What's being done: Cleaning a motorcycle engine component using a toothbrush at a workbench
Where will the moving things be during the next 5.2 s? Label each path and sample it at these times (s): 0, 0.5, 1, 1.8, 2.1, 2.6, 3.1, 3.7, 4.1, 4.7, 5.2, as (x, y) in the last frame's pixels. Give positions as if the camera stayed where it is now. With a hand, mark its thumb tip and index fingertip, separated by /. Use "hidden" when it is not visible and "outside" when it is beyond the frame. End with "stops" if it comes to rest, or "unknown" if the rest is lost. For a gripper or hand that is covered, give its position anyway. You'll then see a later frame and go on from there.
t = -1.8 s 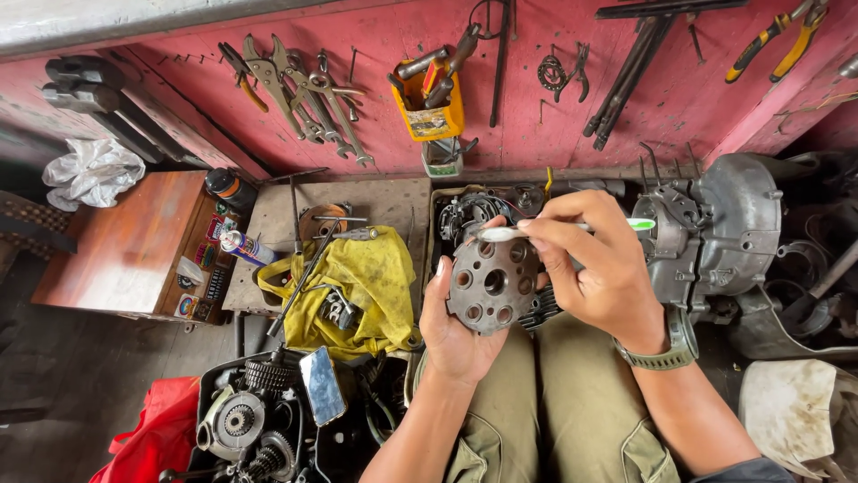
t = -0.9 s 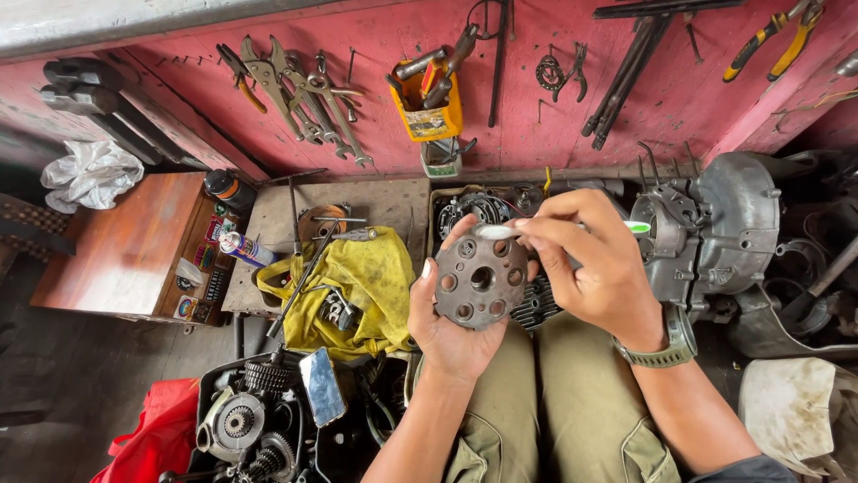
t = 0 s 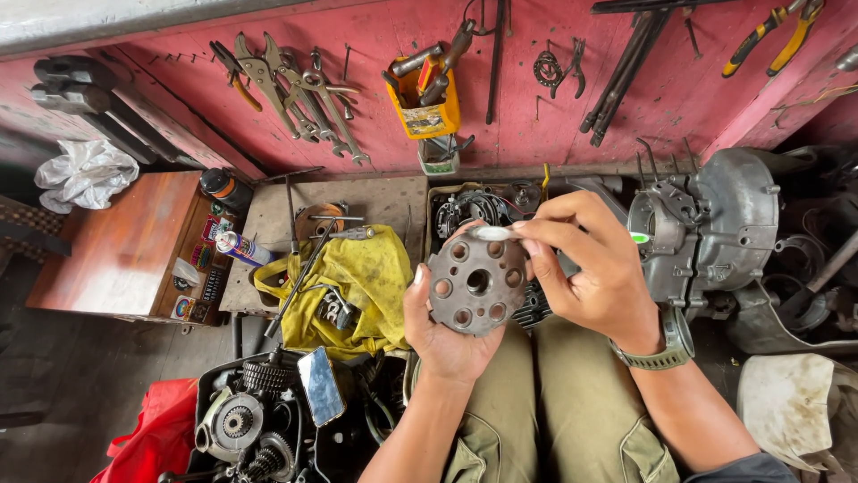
left hand: (421, 268)/(474, 223) (416, 268)/(470, 221) (426, 275)/(476, 231) (420, 274)/(464, 224) (422, 271)/(468, 220) (429, 267)/(467, 223) (432, 265)/(481, 217) (447, 270)/(493, 221) (456, 272)/(494, 231) (455, 274)/(500, 235) (451, 278)/(503, 241)
right hand: (531, 231)/(516, 231) (534, 234)/(519, 235) (530, 239)/(515, 240) (536, 233)/(520, 235) (539, 230)/(523, 230) (537, 233)/(518, 231) (544, 221)/(524, 219) (539, 225)/(520, 224) (540, 225)/(520, 222) (542, 221)/(526, 220) (543, 221)/(534, 217)

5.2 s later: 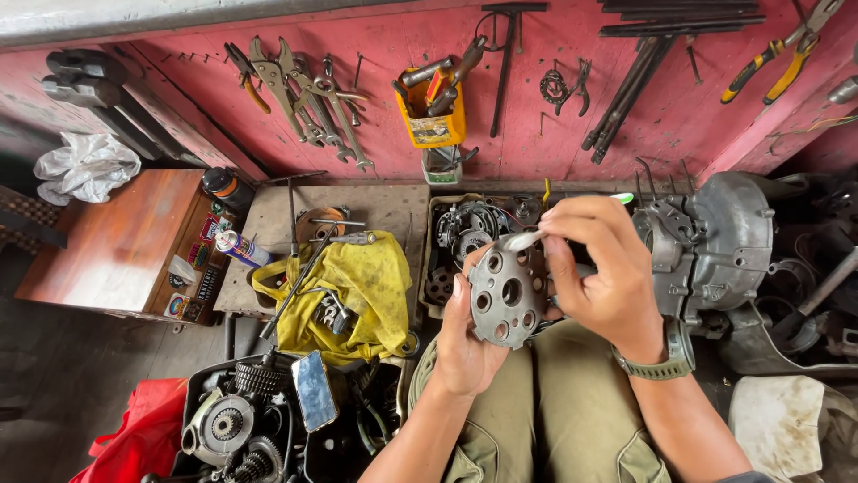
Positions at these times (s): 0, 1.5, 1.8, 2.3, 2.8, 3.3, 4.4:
left hand: (457, 284)/(509, 249) (464, 281)/(517, 254) (468, 282)/(524, 252) (470, 277)/(525, 251) (472, 276)/(522, 251) (473, 273)/(526, 250) (469, 269)/(526, 249)
right hand: (550, 231)/(542, 227) (547, 245)/(540, 234) (547, 246)/(542, 234) (544, 247)/(533, 240) (541, 255)/(528, 251) (554, 238)/(541, 233) (558, 237)/(545, 233)

